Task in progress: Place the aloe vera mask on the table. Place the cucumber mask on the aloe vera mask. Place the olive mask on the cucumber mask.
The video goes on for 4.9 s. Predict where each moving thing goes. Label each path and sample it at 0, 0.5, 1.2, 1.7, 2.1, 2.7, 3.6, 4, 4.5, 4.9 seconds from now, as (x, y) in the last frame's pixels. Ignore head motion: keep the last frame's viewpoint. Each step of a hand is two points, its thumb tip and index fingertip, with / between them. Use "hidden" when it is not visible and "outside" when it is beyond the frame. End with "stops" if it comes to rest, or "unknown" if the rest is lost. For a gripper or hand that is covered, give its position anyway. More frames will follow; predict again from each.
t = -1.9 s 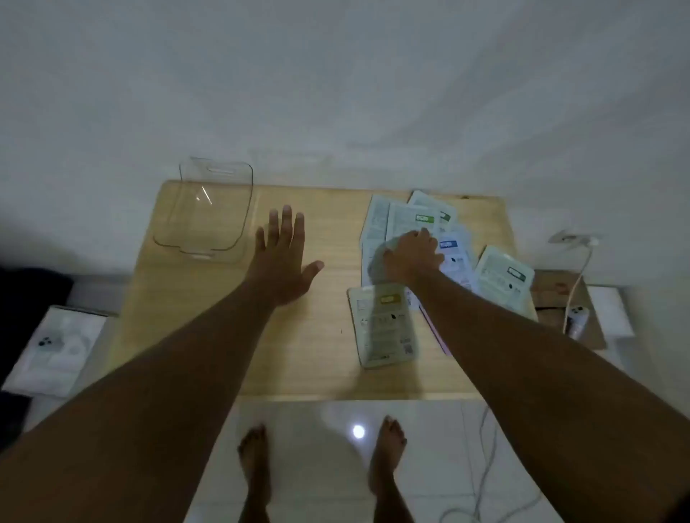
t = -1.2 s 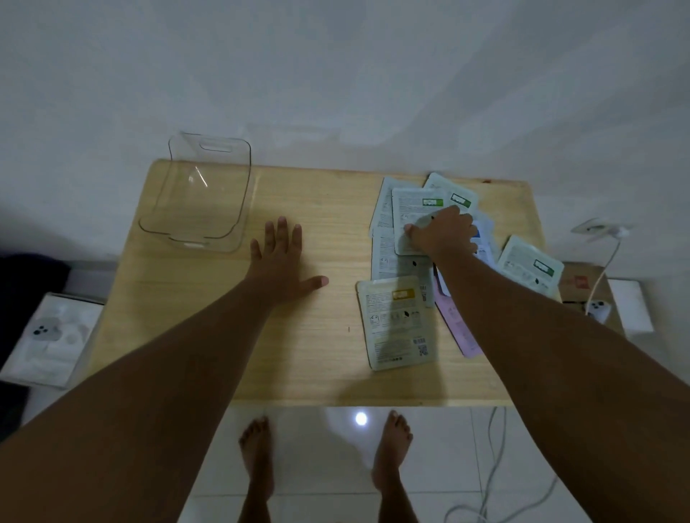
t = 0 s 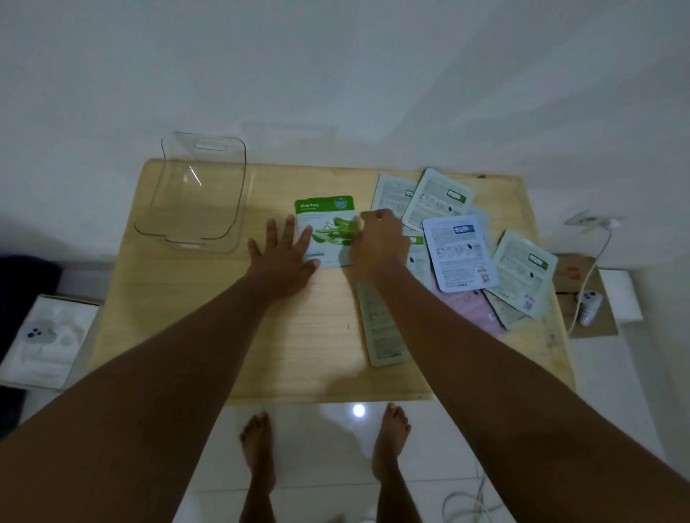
aloe vera mask packet: (327, 231) (301, 209) (301, 209) (301, 209) (301, 209) (301, 209) hidden hidden hidden hidden
cucumber mask packet: (415, 257) (389, 243) (343, 224) (333, 230) (363, 209) stops
aloe vera mask packet: (392, 196) (392, 196) (392, 196) (392, 196) (394, 196) (392, 203) (331, 228) stops
right hand: (357, 239)/(364, 221) (381, 244)/(412, 219) (323, 196)/(340, 201) (333, 241)/(335, 226) (363, 222)/(379, 205) (371, 218)/(382, 225) (351, 249)/(352, 237) (390, 206)/(416, 194) (394, 218)/(420, 208) (408, 212)/(405, 219)

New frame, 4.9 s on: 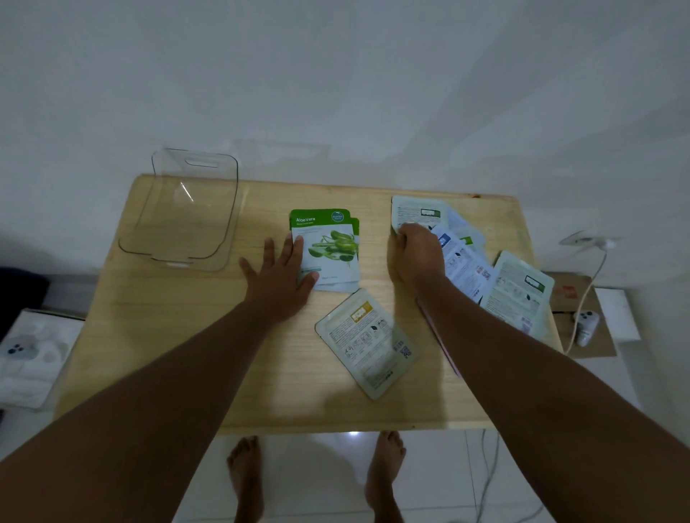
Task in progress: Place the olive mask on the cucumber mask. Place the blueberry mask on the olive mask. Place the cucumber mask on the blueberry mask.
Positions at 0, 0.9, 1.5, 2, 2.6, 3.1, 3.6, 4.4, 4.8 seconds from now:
olive mask packet: (418, 221) (321, 243) (320, 211) stops
blueberry mask packet: (463, 265) (463, 265) (446, 256) (370, 219) (321, 256) (289, 228) stops
cucumber mask packet: hidden (461, 242) (461, 242) (461, 242) (461, 242) (458, 251) (416, 231) (320, 249) (325, 254)
blueberry mask packet: (464, 224) (464, 224) (464, 224) (464, 224) (464, 224) (464, 224) (464, 224) (464, 224) (421, 234)
right hand: (402, 231)/(399, 238) (348, 252)/(344, 240) (397, 251)/(405, 249) (402, 172)/(388, 176) (344, 240)/(338, 225) (405, 248)/(411, 249) (414, 209)/(410, 209) (342, 241)/(338, 216) (379, 244)/(409, 231)

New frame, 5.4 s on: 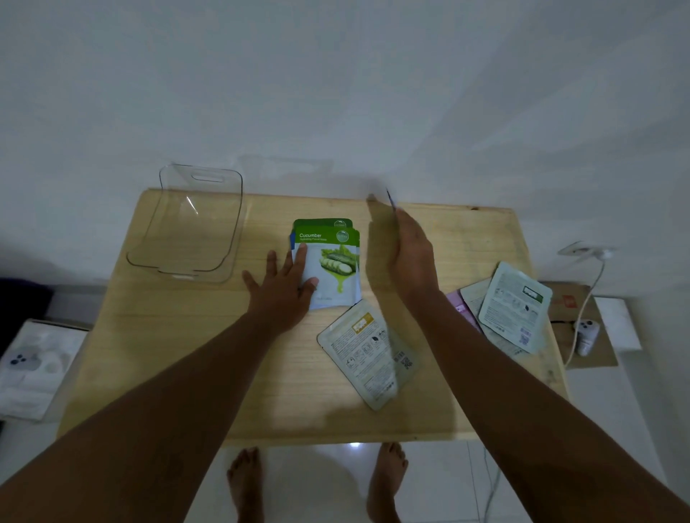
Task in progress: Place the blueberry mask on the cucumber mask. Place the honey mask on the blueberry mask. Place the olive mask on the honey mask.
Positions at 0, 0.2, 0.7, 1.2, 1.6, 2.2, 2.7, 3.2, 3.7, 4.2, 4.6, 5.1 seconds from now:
blueberry mask packet: (394, 216) (369, 209) (319, 248) (311, 221) stops
honey mask packet: (368, 354) (368, 354) (368, 354) (349, 335) (378, 330) (360, 252) (319, 252) (331, 259) stops
olive mask packet: (514, 306) (514, 306) (514, 306) (514, 306) (514, 306) (514, 306) (514, 306) (514, 306) (532, 304) (516, 303) (517, 301) (392, 245)
left hand: (314, 277)/(300, 243) (314, 276)/(300, 243) (313, 271)/(304, 239) (315, 272)/(308, 242) (314, 272)/(308, 242) (313, 273)/(307, 243) (313, 270)/(300, 238) (315, 273)/(302, 240) (329, 278)/(315, 244) (329, 279)/(316, 244) (329, 278)/(316, 244) (326, 273)/(317, 244)
right hand: (398, 237)/(400, 211) (399, 222)/(394, 196) (349, 260)/(349, 239) (323, 372)/(355, 319) (354, 348)/(356, 330) (385, 234)/(369, 242) (334, 245)/(335, 226) (365, 262)/(370, 237) (463, 290)/(514, 284) (475, 312)/(487, 305) (488, 305)/(488, 304) (415, 247)/(409, 244)

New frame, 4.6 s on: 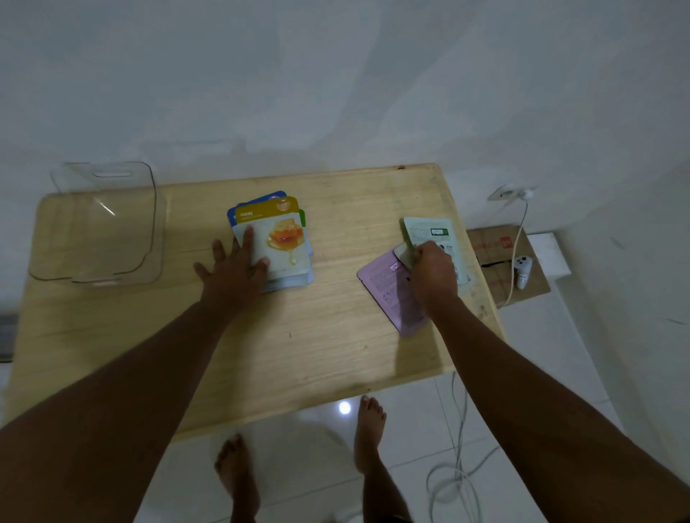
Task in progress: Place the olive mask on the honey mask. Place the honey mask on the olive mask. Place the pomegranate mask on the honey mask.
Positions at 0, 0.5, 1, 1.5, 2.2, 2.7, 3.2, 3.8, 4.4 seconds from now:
olive mask packet: (434, 248) (298, 213) (252, 236) (235, 202) stops
honey mask packet: (404, 254) (404, 254) (404, 254) (435, 265) (400, 222) (271, 230) (264, 240) (272, 241) (272, 241)
pink pomegranate mask packet: (395, 291) (395, 291) (395, 291) (395, 291) (395, 291) (395, 291) (395, 291) (394, 284) (341, 232)
right hand: (420, 257)/(421, 256) (340, 213)/(335, 212) (288, 245)/(274, 235) (395, 264)/(408, 255) (421, 193)/(411, 202) (296, 192)/(291, 198) (282, 232)/(292, 203) (361, 287)/(382, 261) (370, 194)/(359, 202)

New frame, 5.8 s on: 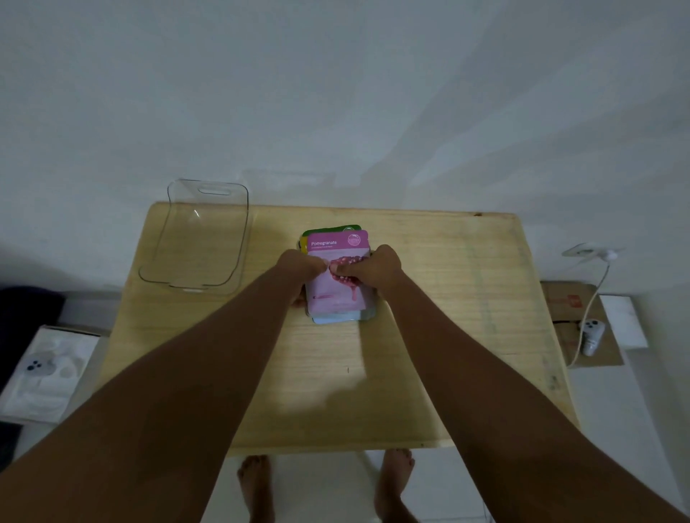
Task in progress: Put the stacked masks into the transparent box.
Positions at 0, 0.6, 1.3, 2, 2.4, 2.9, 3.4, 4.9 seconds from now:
stack of mask packets: (337, 274) (334, 264) (334, 263) (306, 237) (214, 172) (199, 177) (206, 199) (203, 205)
left hand: (329, 267)/(317, 271) (316, 246)/(315, 261) (331, 247)/(329, 253) (306, 216)/(276, 227) (195, 164)/(197, 159) (186, 179)/(171, 153) (197, 204)/(182, 176) (182, 200)/(156, 162)
right hand: (333, 267)/(356, 267) (325, 251)/(345, 254) (328, 229)/(333, 251) (311, 224)/(303, 227) (226, 157)/(236, 160) (206, 175)/(228, 164) (211, 200)/(230, 180) (213, 205)/(248, 174)

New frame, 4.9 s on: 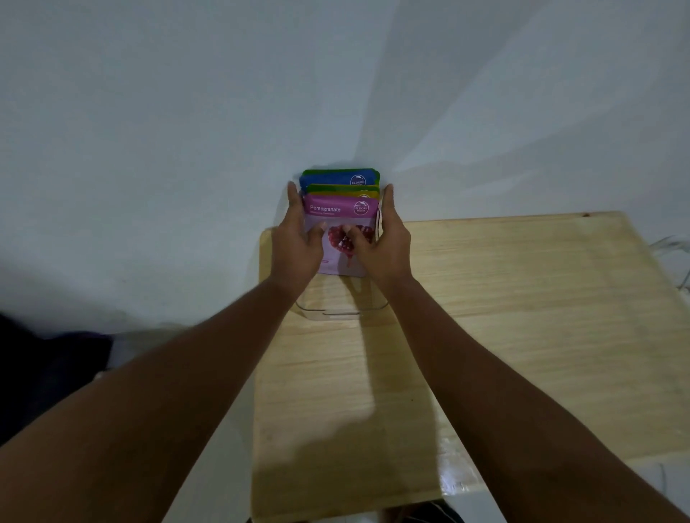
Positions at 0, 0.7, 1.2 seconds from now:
left hand: (322, 222)/(293, 185) (329, 229)/(303, 191) (329, 233)/(315, 194)
right hand: (352, 225)/(385, 190) (355, 226)/(374, 189) (349, 224)/(369, 189)

